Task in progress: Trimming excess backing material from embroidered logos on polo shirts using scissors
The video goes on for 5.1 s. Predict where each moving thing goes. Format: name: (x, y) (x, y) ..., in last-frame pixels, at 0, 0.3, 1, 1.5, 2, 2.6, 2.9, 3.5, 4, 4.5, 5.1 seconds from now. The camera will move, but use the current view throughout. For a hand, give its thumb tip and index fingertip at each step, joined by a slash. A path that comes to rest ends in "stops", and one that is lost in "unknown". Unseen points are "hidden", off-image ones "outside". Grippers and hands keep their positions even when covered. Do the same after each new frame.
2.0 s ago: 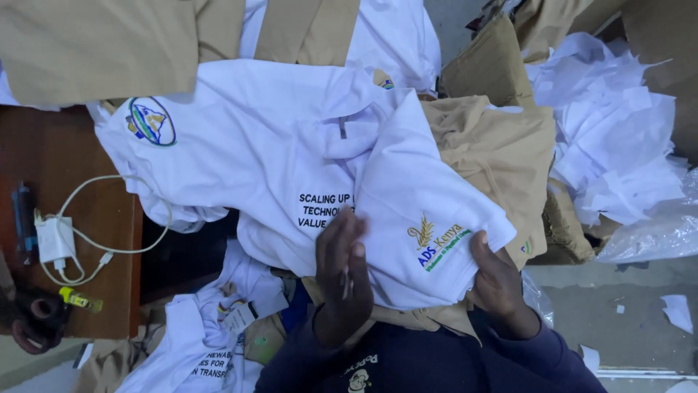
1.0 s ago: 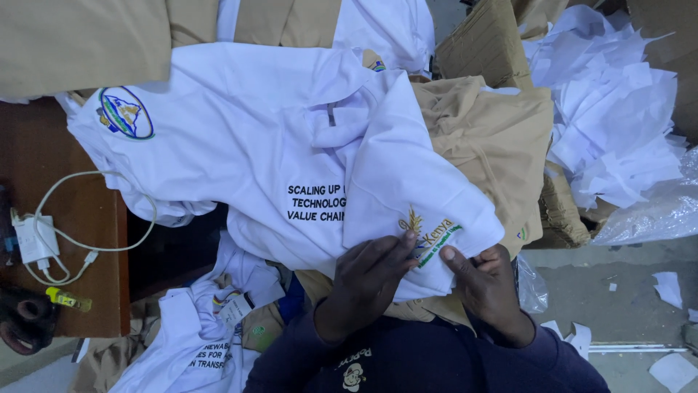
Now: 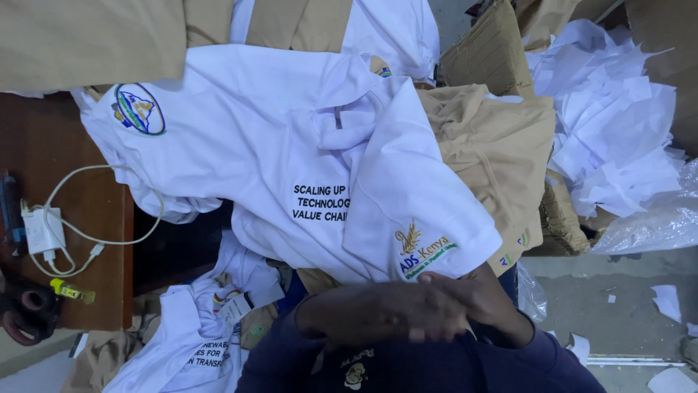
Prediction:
white embroidered polo shirt: (309, 159) (316, 171) (300, 171) (281, 227) (350, 207) (351, 201) (345, 197) (342, 196) (342, 192) (340, 191) (338, 187)
pink thread snips: hidden hidden (282, 159) (257, 267) (214, 284) (393, 293) (424, 310) (380, 235) (368, 226) stops
left hand: (412, 307)/(441, 292) (363, 218)/(373, 180) (294, 168)/(301, 159) (213, 233)/(208, 224) (268, 261)/(278, 257) (387, 293)/(418, 273) (426, 308)/(452, 301) (381, 242)/(379, 205) (375, 236)/(385, 216) (372, 236)/(383, 217) (377, 230)/(387, 221)
right hand: (421, 275)/(418, 246) (423, 295)/(412, 266) (446, 339)/(409, 316) (380, 229)/(368, 195) (559, 165)/(552, 157) (469, 207)/(472, 217) (417, 222)/(407, 216) (404, 217)/(408, 205) (413, 219)/(412, 206) (418, 220)/(415, 207) (402, 217)/(400, 211)

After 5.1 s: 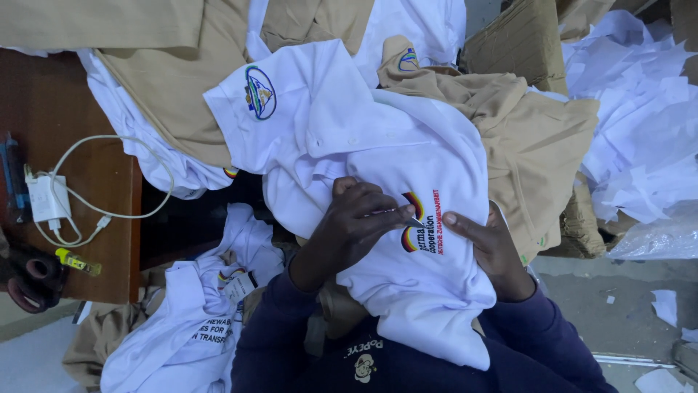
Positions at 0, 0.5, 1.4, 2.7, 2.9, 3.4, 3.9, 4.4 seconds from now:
pink thread snips: (397, 216) (400, 213) (422, 245) (421, 237) (401, 219) (413, 256) (416, 257) (422, 252)
left hand: (402, 223)/(414, 214) (403, 219)/(417, 207) (419, 250)/(426, 227) (415, 238)/(425, 222) (401, 231)/(403, 206) (415, 262)/(408, 240) (419, 262)/(413, 241) (420, 255)/(422, 246)
right hand: (434, 212)/(431, 205) (433, 209)/(434, 209) (440, 207)/(442, 216) (445, 203)/(446, 220) (432, 244)/(427, 221) (459, 246)/(459, 215) (457, 249)/(461, 218) (457, 243)/(460, 213)

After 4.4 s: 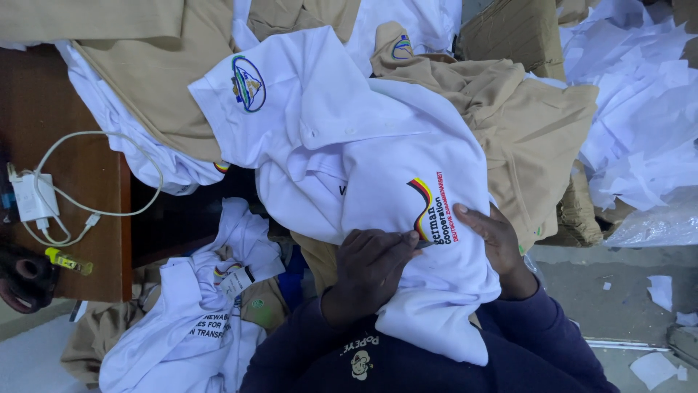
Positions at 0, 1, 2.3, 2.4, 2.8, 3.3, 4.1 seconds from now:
white embroidered polo shirt: (360, 169) (363, 170) (362, 169) (362, 169) (373, 182) (385, 153) (376, 191)
pink thread snips: (418, 245) (421, 243) (420, 240) (422, 238) (421, 264) (143, 213) (93, 204)
left hand: (416, 248)/(418, 239) (418, 251)/(419, 229) (416, 247)/(419, 229) (416, 245)/(420, 230) (440, 282)/(432, 230) (166, 210)/(111, 197) (98, 210)/(76, 189)
right hand: (454, 234)/(458, 203) (462, 223)/(457, 207) (468, 217)/(462, 202) (472, 220)/(466, 203) (486, 227)/(480, 199) (519, 178)/(513, 159) (533, 238)/(539, 219)

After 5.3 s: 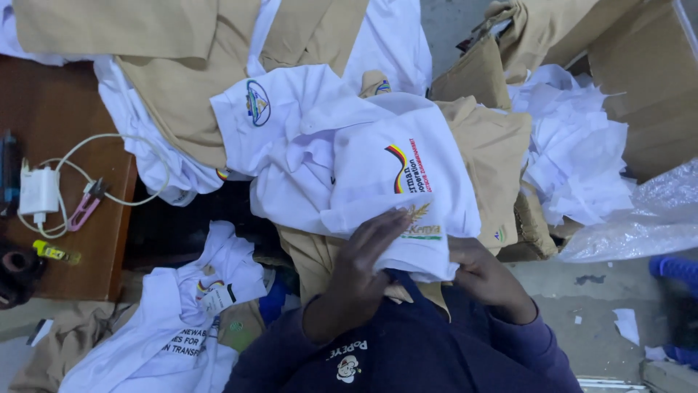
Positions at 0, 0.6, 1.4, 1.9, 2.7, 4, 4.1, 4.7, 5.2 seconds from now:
white embroidered polo shirt: (349, 169) (353, 167) (356, 160) (364, 163) (363, 166) (355, 167) (358, 167) (353, 158) (376, 163)
left hand: (397, 260)/(405, 217) (413, 263)/(438, 248) (390, 253)/(398, 198) (453, 286)/(438, 209) (392, 232)/(397, 219) (380, 220)/(381, 213) (387, 231)/(388, 219) (399, 252)/(411, 241) (392, 253)/(400, 239)
right hand: (441, 270)/(425, 267) (492, 187)/(493, 179) (526, 216)/(542, 215) (509, 232)/(512, 238) (420, 245)/(424, 256) (526, 213)/(543, 200) (544, 265)/(525, 271) (405, 224)/(417, 247) (418, 213)/(428, 235)

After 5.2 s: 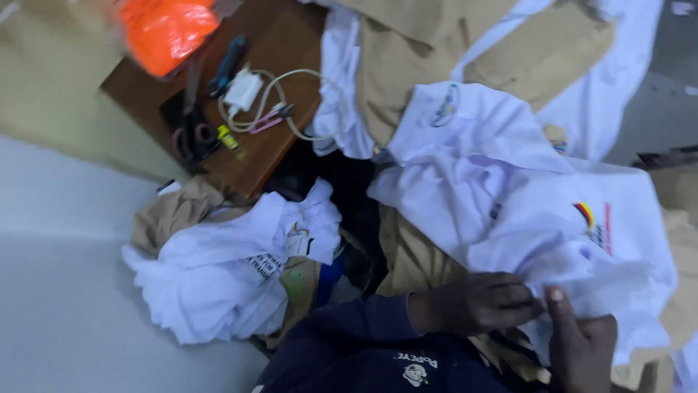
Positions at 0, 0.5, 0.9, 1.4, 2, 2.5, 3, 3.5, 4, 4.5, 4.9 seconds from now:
white embroidered polo shirt: (523, 213) (504, 198) (512, 202) (524, 206) (537, 215) (528, 214) (521, 211) (516, 210) (525, 214) (537, 215) (527, 214)
large dark-handled scissors: (191, 118) (175, 112) (176, 116) (413, 283) (429, 328) (479, 307) (499, 298) (469, 293) (463, 307) (442, 299) (443, 290)
left hand: (521, 313)/(539, 305) (192, 129)/(177, 131) (180, 129)/(162, 123) (401, 300)/(410, 280) (397, 345)/(392, 341) (445, 334)/(438, 326) (463, 318)/(473, 296) (412, 301)/(426, 282) (401, 278)/(413, 268) (405, 318)/(421, 295) (406, 314)/(416, 280)
right hand: (557, 287)/(553, 314) (525, 283)/(529, 319) (564, 297)/(550, 296) (584, 293)/(573, 321) (603, 299)/(578, 283) (547, 302)/(542, 278) (524, 311)/(511, 315) (542, 315)/(527, 294) (563, 327)/(564, 341) (576, 296)/(559, 294) (534, 293)/(533, 300)

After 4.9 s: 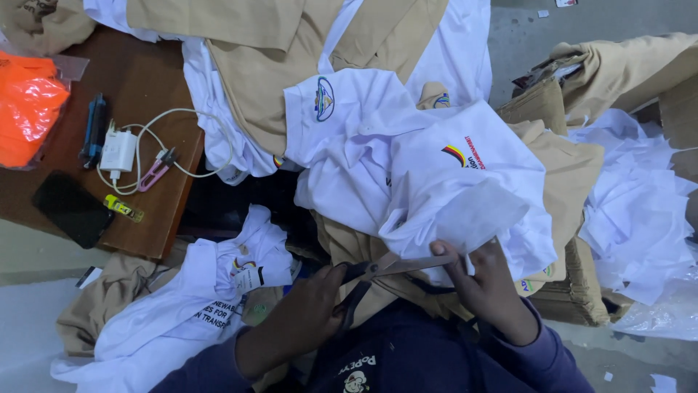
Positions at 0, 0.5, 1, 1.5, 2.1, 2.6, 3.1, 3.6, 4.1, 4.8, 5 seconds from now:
large dark-handled scissors: (373, 270) (376, 269) (380, 270) (383, 279) (357, 279) (384, 280) (409, 237) (415, 286) (411, 275) (413, 274) (400, 269)
left hand: (352, 305)/(352, 270) (350, 311)/(351, 275) (353, 311)/(356, 277) (369, 311)/(372, 279) (324, 291)/(332, 284) (365, 309)/(370, 300) (394, 285)/(393, 281) (386, 325)/(387, 316) (393, 308)/(385, 301) (393, 312)/(386, 301) (360, 299)/(364, 274)
right hand: (441, 243)/(447, 249) (438, 253)/(434, 258) (433, 262)/(430, 255) (419, 276)/(416, 277) (497, 268)/(484, 245) (529, 227)/(503, 233) (546, 213)/(520, 214) (547, 224)/(537, 205) (493, 259)/(493, 238) (476, 276)/(475, 260) (502, 280)/(480, 261)

